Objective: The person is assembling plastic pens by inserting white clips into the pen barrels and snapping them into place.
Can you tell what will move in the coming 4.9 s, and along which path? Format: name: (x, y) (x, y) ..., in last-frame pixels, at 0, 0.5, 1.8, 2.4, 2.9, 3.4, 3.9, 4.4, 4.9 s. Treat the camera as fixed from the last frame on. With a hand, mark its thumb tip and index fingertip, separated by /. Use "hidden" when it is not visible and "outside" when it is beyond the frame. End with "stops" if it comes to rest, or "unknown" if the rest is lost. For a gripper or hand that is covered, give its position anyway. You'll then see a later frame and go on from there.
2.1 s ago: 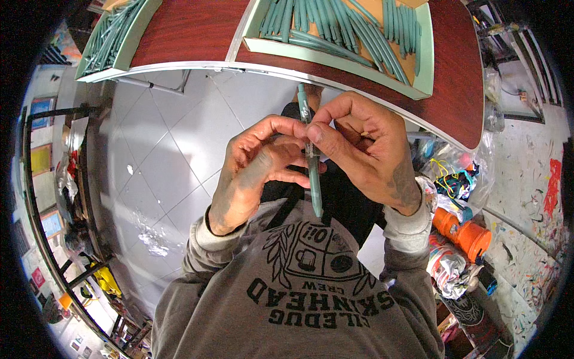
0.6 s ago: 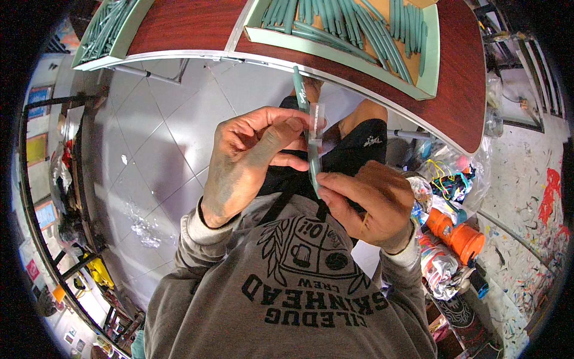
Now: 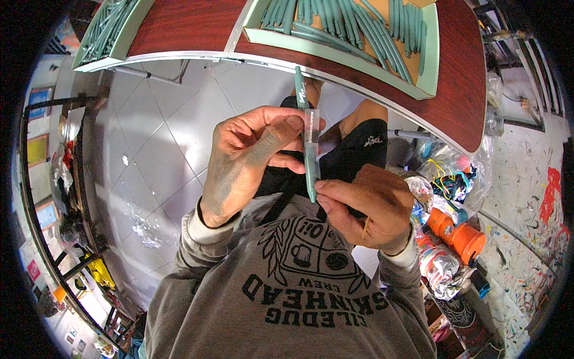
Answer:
teal pen with white lettering: (307, 136) (308, 138) (319, 152) (324, 154) (327, 151) (315, 143) (311, 138) (309, 134) (309, 129)
clear transfer film strip: (312, 146) (313, 142) (327, 159) (333, 155) (337, 152) (323, 140) (319, 155) (315, 163) (311, 182)
wooden toothpick: (365, 226) (368, 223) (389, 160) hidden hidden hidden (362, 241) (353, 250) (340, 258)
left hand: (291, 116)/(304, 123) (290, 119)/(306, 127) (308, 146)/(324, 142) (319, 142)/(331, 140) (320, 145)/(330, 139) (301, 128)/(315, 130) (298, 129)/(312, 126) (295, 123)/(310, 122) (291, 124)/(306, 118)
right hand: (325, 198)/(324, 184) (319, 211)/(326, 181) (339, 158)/(341, 146) (338, 170)/(344, 149) (339, 154)/(339, 147) (328, 223)/(342, 178) (321, 209)/(322, 199) (320, 220)/(315, 212) (320, 234)/(306, 224)

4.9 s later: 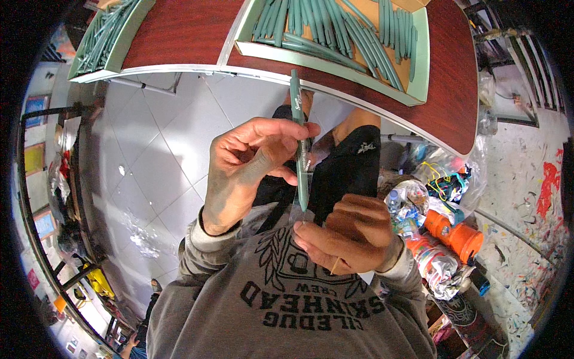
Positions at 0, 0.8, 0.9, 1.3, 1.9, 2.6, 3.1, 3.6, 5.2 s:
teal pen with white lettering: (300, 142) (295, 131) (295, 126) (315, 130) (338, 139) (336, 140) (333, 133) (321, 118) (374, 108)
clear transfer film strip: (304, 193) (308, 238) (339, 250) hidden hidden hidden hidden hidden hidden
left hand: (283, 139)/(298, 131) (276, 143)/(289, 128) (280, 141)/(288, 128) (308, 143)/(291, 83) (335, 154)/(320, 87) (348, 147)/(347, 130) (333, 125)/(344, 124) (333, 150)/(350, 129) (375, 181)/(383, 139)
right hand: (315, 243)/(301, 234) (312, 255)/(314, 248) (329, 254)/(332, 246) (415, 213)/(415, 215) (381, 188)/(371, 184) (335, 173)/(325, 168) (340, 190)/(323, 214) (320, 181)/(317, 179) (367, 185)/(323, 156)

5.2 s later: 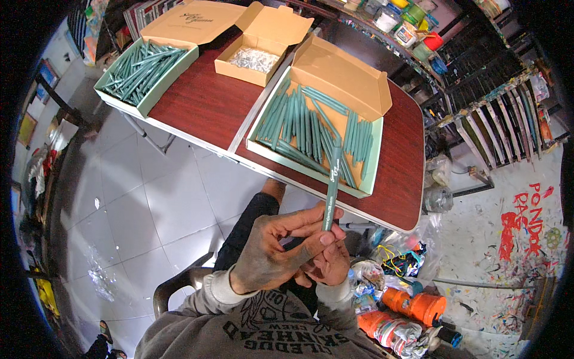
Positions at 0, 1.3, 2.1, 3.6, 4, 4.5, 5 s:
teal pen with white lettering: (331, 199) (286, 202) (300, 225) (249, 182) (243, 172) (241, 168) (228, 160)
clear film strip: hidden hidden (301, 212) (252, 233) (249, 233) stops
wooden toothpick: hidden hidden (343, 225) hidden hidden (278, 262) (277, 273)
left hand: (329, 235)/(335, 216) (299, 216)/(280, 166) (300, 229)/(304, 189) (233, 127)/(250, 143) (227, 111)/(241, 127) (224, 102)/(239, 118) (213, 98)/(226, 111)
right hand: (325, 245)/(297, 229) (314, 215)/(317, 200) (312, 207)/(320, 200) (267, 247)/(265, 241) (259, 256)/(262, 247) (260, 257)/(265, 251) (259, 278)/(267, 270)

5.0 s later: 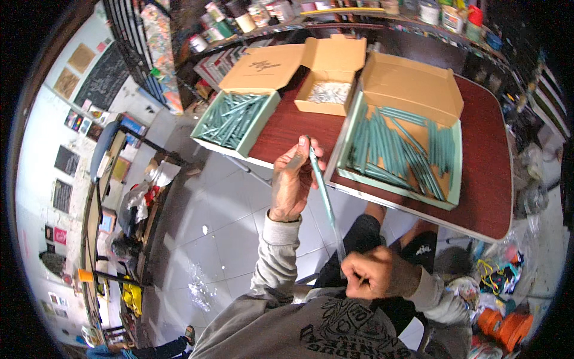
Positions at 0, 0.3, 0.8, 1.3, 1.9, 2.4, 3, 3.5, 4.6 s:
teal pen with white lettering: (321, 185) (229, 105) hidden hidden hidden hidden hidden hidden hidden
wooden toothpick: (362, 282) hidden hidden hidden (469, 175) (465, 146) hidden hidden hidden
plain teal pen: (408, 136) (408, 136) (408, 136) (408, 136) (412, 134) (401, 84) (337, 43) (305, 59) (315, 59)
left hand: (299, 136)/(314, 144) (212, 110)/(220, 110) (216, 103)/(214, 96) (350, 117)/(353, 104) (404, 133)/(407, 131) (401, 91)/(406, 95) (332, 50)/(341, 48) (310, 61)/(315, 66) (326, 60)/(319, 66)
right hand: (347, 287)/(354, 279) (389, 300)/(396, 290) (474, 300)/(476, 299) (478, 302)/(480, 302) (474, 186)/(474, 177) (423, 122)/(423, 119) (393, 92)/(389, 90) (338, 100)/(336, 97) (329, 69)/(329, 70)

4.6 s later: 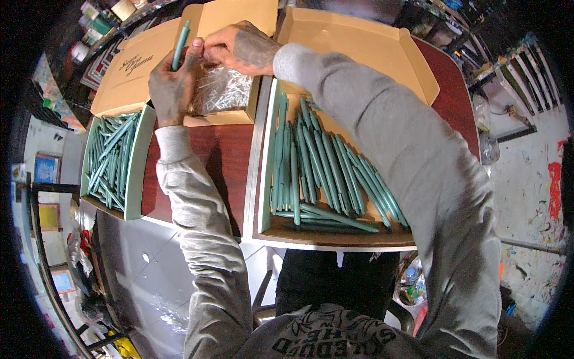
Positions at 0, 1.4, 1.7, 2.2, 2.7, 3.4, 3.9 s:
plain teal pen: (179, 50) (334, 7) outside (355, 94) (351, 98) (354, 97) (363, 98)
clear sticker strip with white lettering: (203, 52) (410, 19) (425, 45) (359, 104) (359, 107) (368, 105) (375, 103)
left hand: (202, 42)/(195, 54) (395, 39)/(379, 32) (435, 40)/(416, 21) (360, 112)/(350, 106) (360, 118)/(357, 112) (365, 114)/(365, 109) (376, 107)/(371, 113)
right hand: (211, 55)/(212, 55) outside (464, 15)/(438, 4) (382, 118)/(385, 111) (377, 119)/(382, 115) (377, 111)/(377, 123) (394, 104)/(391, 87)

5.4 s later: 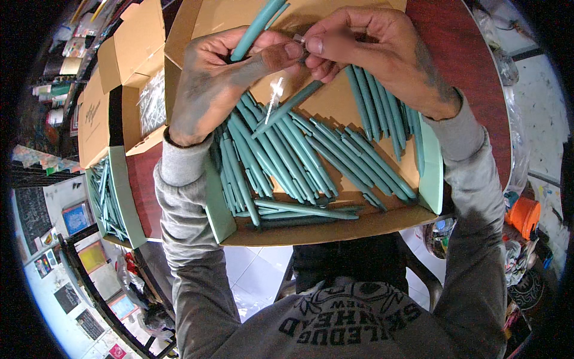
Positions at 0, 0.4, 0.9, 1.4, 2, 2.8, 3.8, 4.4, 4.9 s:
plain teal pen: (253, 32) (256, 35) (254, 40) (206, 25) (243, 22) (225, 16) (242, 25) (253, 28) (265, 33)
clear sticker strip with white lettering: (282, 79) (289, 78) (280, 75) (313, 31) (292, 50) (292, 44) (301, 35) (314, 41) (314, 50)
left hand: (289, 53)/(295, 46) (290, 56)/(298, 48) (275, 54)/(281, 42) (242, 18)/(252, 15) (272, 38)/(283, 40) (261, 32)/(261, 18) (288, 47)/(292, 36) (295, 58)/(299, 43) (292, 63)/(298, 48)
right hand: (323, 40)/(312, 42) (326, 33)/(319, 35) (326, 32)/(318, 34) (334, 27)/(324, 28) (325, 46)/(308, 42) (331, 34)/(322, 31) (333, 37)/(307, 34) (330, 45)/(319, 44) (326, 52)/(322, 52)

